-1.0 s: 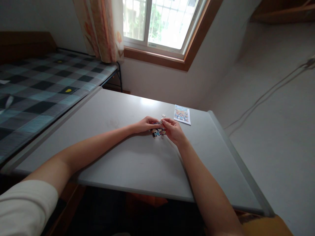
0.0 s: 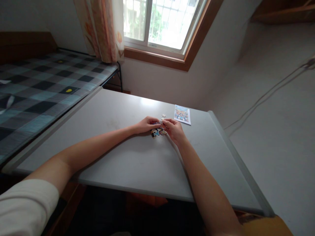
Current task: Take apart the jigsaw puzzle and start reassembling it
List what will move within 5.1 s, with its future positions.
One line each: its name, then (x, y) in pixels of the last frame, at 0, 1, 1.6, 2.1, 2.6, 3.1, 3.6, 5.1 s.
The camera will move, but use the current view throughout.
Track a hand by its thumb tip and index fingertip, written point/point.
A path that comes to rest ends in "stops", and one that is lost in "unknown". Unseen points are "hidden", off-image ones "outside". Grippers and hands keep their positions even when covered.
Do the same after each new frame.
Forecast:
left hand: (163, 126)/(162, 128) (162, 124)/(159, 123) (163, 125)/(160, 124) (160, 121)/(161, 119) (161, 125)/(161, 124) (162, 125)/(161, 125) (162, 125)/(161, 125) (161, 121)/(158, 123)

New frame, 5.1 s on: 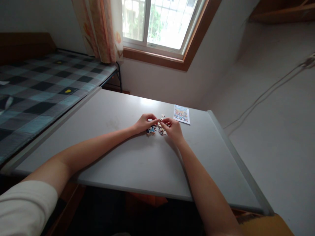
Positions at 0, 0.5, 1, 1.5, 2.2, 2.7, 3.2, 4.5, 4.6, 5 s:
partly assembled jigsaw puzzle section: (151, 130) (151, 129) (151, 131) (151, 131) (151, 130) (152, 128) (156, 123) (158, 122) stops
left hand: (160, 120)/(157, 123) (160, 120)/(157, 123) (161, 124)/(159, 124) (160, 123)/(158, 123) (161, 123)/(158, 123) (157, 117)/(158, 115) (160, 122)/(157, 124) (161, 121)/(158, 122) stops

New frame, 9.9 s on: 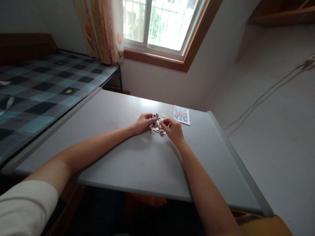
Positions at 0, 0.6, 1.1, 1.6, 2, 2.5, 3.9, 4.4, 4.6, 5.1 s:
left hand: (159, 119)/(155, 121) (160, 121)/(157, 125) (159, 119)/(158, 123) (160, 121)/(158, 124) (159, 121)/(157, 124) (160, 121)/(157, 124) (160, 123)/(158, 124) (160, 123)/(157, 125) (160, 123)/(157, 125) (159, 122)/(158, 114)
right hand: (160, 122)/(162, 125) (160, 121)/(161, 124) (164, 119)/(163, 124) (163, 119)/(163, 122) (162, 119)/(163, 122) (162, 121)/(163, 123) (163, 119)/(164, 121) (162, 121)/(162, 121) (163, 121)/(162, 122) (164, 119)/(165, 118)

